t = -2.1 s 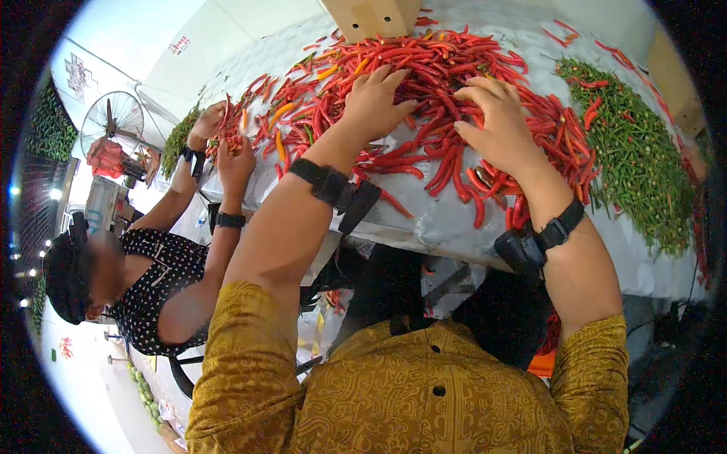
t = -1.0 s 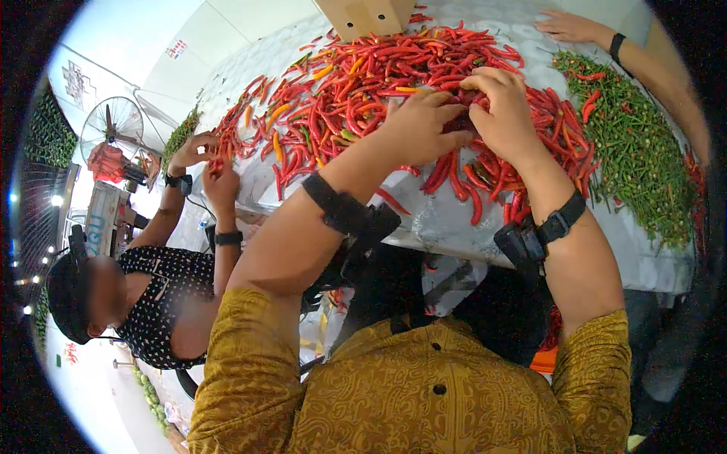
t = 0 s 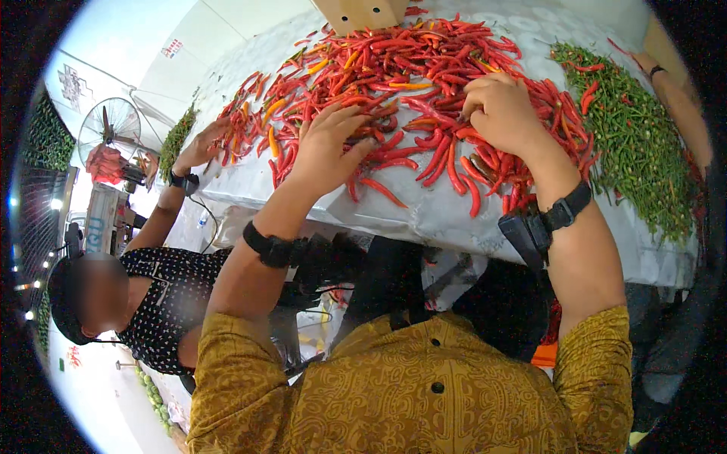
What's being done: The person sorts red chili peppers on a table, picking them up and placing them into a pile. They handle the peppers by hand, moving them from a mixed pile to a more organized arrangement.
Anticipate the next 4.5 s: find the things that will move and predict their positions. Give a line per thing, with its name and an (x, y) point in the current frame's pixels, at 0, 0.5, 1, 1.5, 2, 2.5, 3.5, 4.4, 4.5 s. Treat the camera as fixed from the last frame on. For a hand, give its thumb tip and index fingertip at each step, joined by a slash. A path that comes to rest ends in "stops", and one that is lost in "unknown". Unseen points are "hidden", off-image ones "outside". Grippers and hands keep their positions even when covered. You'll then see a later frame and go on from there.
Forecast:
dark red chili pepper: hidden hidden hidden hidden (378, 135) (390, 127) (439, 115) (474, 75) (475, 74)
left hand: (367, 144)/(362, 113) (373, 152)/(370, 124) (353, 150)/(349, 126) (368, 159)/(363, 126) (365, 133)/(360, 111) (395, 139)/(391, 117) (427, 127)/(426, 106) (403, 108)/(397, 88) (403, 107)/(397, 88)
right hand: (475, 112)/(468, 110) (468, 115)/(450, 105) (483, 103)/(476, 101) (478, 116)/(459, 108) (477, 103)/(465, 94) (476, 103)/(463, 93) (453, 125)/(438, 106) (480, 72)/(463, 57) (481, 74)/(464, 58)

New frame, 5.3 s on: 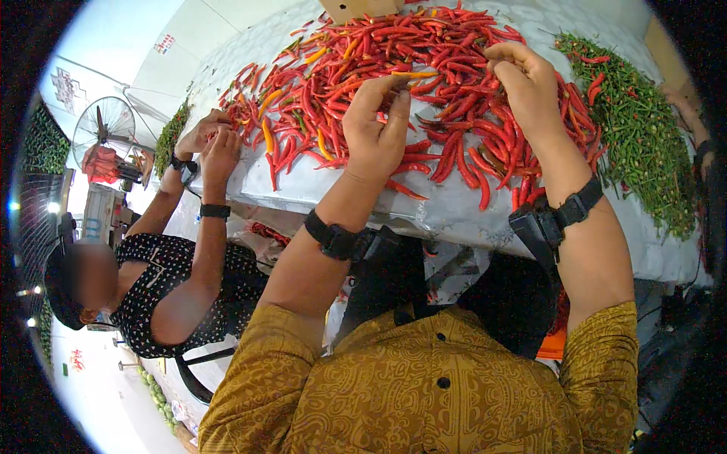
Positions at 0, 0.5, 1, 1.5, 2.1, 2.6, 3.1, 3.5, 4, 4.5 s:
left hand: (402, 96)/(400, 80) (433, 114)/(433, 99) (415, 89)/(409, 76) (366, 46)/(352, 46) (361, 41)/(349, 41) (455, 94)/(443, 86) (437, 123)/(431, 97) (390, 163)/(385, 144) (353, 131)/(350, 114) (350, 91)/(347, 80)
right hand: (494, 63)/(485, 54) (474, 83)/(469, 71) (470, 89)/(467, 77) (468, 89)/(466, 75) (466, 84)/(463, 71) (456, 78)/(448, 72) (492, 47)/(480, 47) (502, 47)/(496, 41) (495, 58)/(483, 44) (492, 59)/(484, 47)

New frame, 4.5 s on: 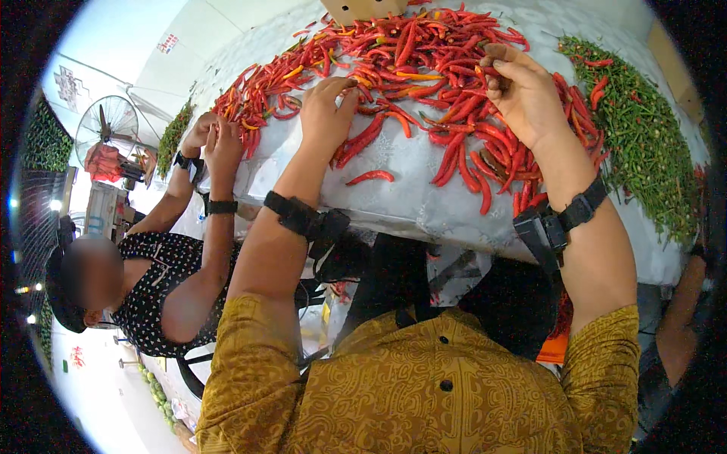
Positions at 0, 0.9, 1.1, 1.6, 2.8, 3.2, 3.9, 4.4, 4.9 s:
orange-red chili pepper: hidden hidden hidden hidden (489, 60) (488, 68) (472, 70) (486, 73) (483, 77)
left hand: (353, 93)/(350, 82) (351, 104)/(349, 95) (352, 102)/(348, 95) (349, 88)/(340, 79) (324, 149)/(315, 132) (334, 152)/(331, 135) (352, 182)/(351, 163) (337, 151)/(338, 137) (332, 126)/(334, 112)
right hand: (496, 62)/(488, 50) (493, 65)/(484, 52) (492, 66)/(482, 50) (468, 81)/(458, 68) (505, 45)/(490, 48) (501, 46)/(487, 47) (493, 65)/(488, 51) (491, 63)/(487, 49) (490, 61)/(483, 48)

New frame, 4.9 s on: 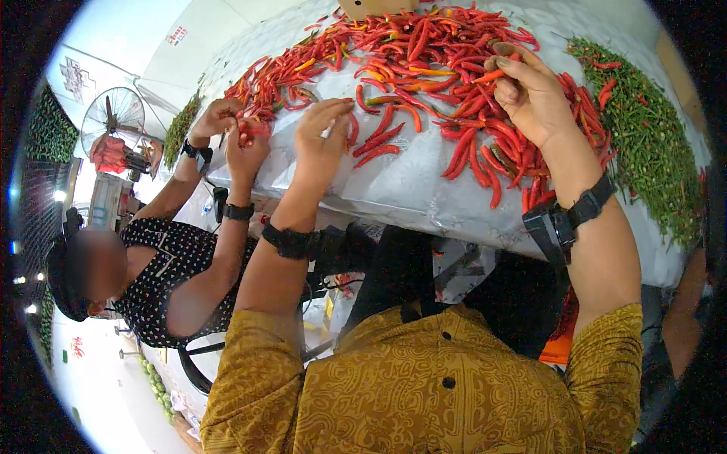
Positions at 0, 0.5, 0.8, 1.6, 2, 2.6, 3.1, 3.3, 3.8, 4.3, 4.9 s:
orange-red chili pepper: (495, 74) (498, 74) (498, 75) (495, 78) (494, 80) (495, 89) (475, 104) (473, 114) (473, 119) (473, 128) (476, 110)
red chili pepper with stem: hidden hidden hidden (306, 111) (301, 111) (323, 109) (431, 94) (433, 96) (435, 100) (454, 117) (457, 118)
left hand: (344, 117)/(347, 104) (291, 108)/(298, 100) (321, 111)/(317, 107) (319, 112)/(313, 105) (307, 109)/(303, 95) (350, 103)/(351, 90) (454, 96)/(440, 75) (455, 98)/(442, 77) (446, 116)/(443, 105) (461, 131)/(440, 91) (463, 138)/(443, 82)
right hand: (502, 59)/(496, 46) (504, 58)/(492, 46) (504, 57)/(493, 46) (500, 59)/(493, 48) (497, 61)/(493, 50) (489, 70)/(483, 60) (464, 91)/(457, 83) (464, 94)/(457, 85) (464, 98)/(463, 91) (458, 109)/(456, 103) (458, 123)/(453, 110)

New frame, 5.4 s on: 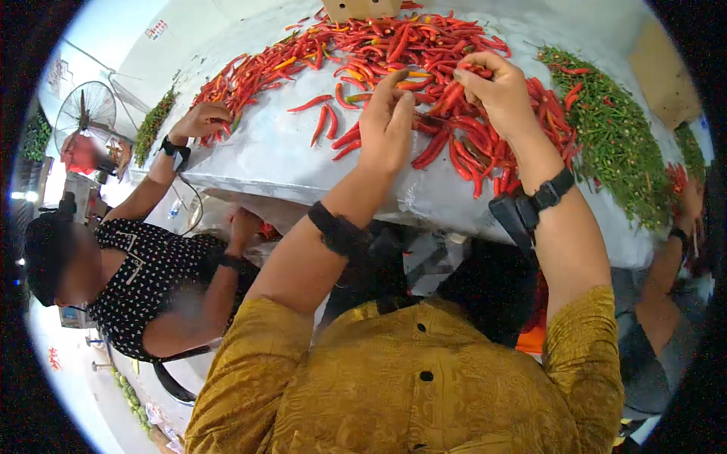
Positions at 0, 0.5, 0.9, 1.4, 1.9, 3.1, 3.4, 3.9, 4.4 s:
orange-red chili pepper: (452, 98) (574, 190) (578, 319) hidden hidden hidden hidden hidden hidden
red chili pepper with stem: (473, 70) (597, 171) hidden hidden hidden hidden hidden hidden hidden
short red chili pepper: hidden hidden hidden hidden (463, 150) (462, 133) (502, 163) hidden hidden
left hand: (409, 97)/(403, 73) (415, 97)/(414, 78) (427, 103)/(426, 85) (457, 157)/(463, 140) (457, 164)/(458, 138) (460, 146)/(463, 117) (462, 152)/(459, 104) (461, 145)/(461, 118) (445, 127)/(449, 108)
right hand: (454, 71)/(454, 68) (581, 172)/(582, 163) (587, 312)/(590, 300) (530, 217)/(531, 206) (510, 176)/(525, 172) (468, 143)/(473, 133) (509, 180)/(511, 164) (596, 307)/(602, 295) (552, 153)/(551, 147)

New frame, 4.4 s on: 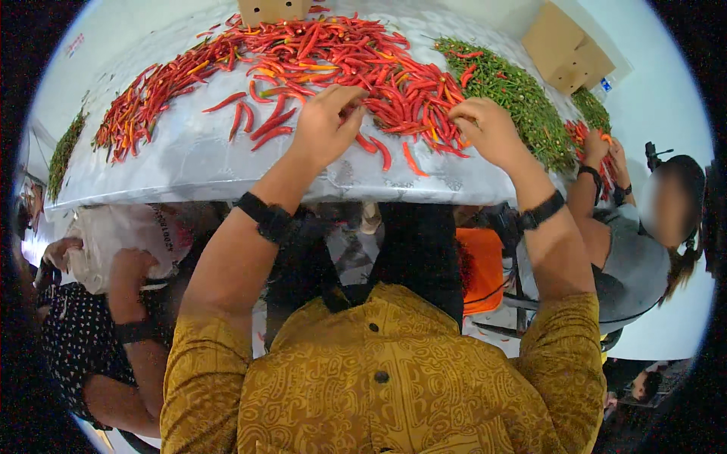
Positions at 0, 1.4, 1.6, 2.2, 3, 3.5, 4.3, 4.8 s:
left hand: (359, 110)/(362, 92) (392, 154)/(397, 125) (387, 141)/(382, 116) (366, 116)/(362, 98) (382, 135)/(380, 108) (382, 123)/(372, 97) (373, 120)/(360, 106) (370, 121)/(356, 108)
right hand: (458, 123)/(455, 118) (447, 124)/(435, 119) (440, 132)/(433, 126) (430, 130)/(431, 128) (456, 92)/(450, 94) (410, 96)/(400, 88) (400, 110)/(403, 105) (393, 94)/(395, 89)

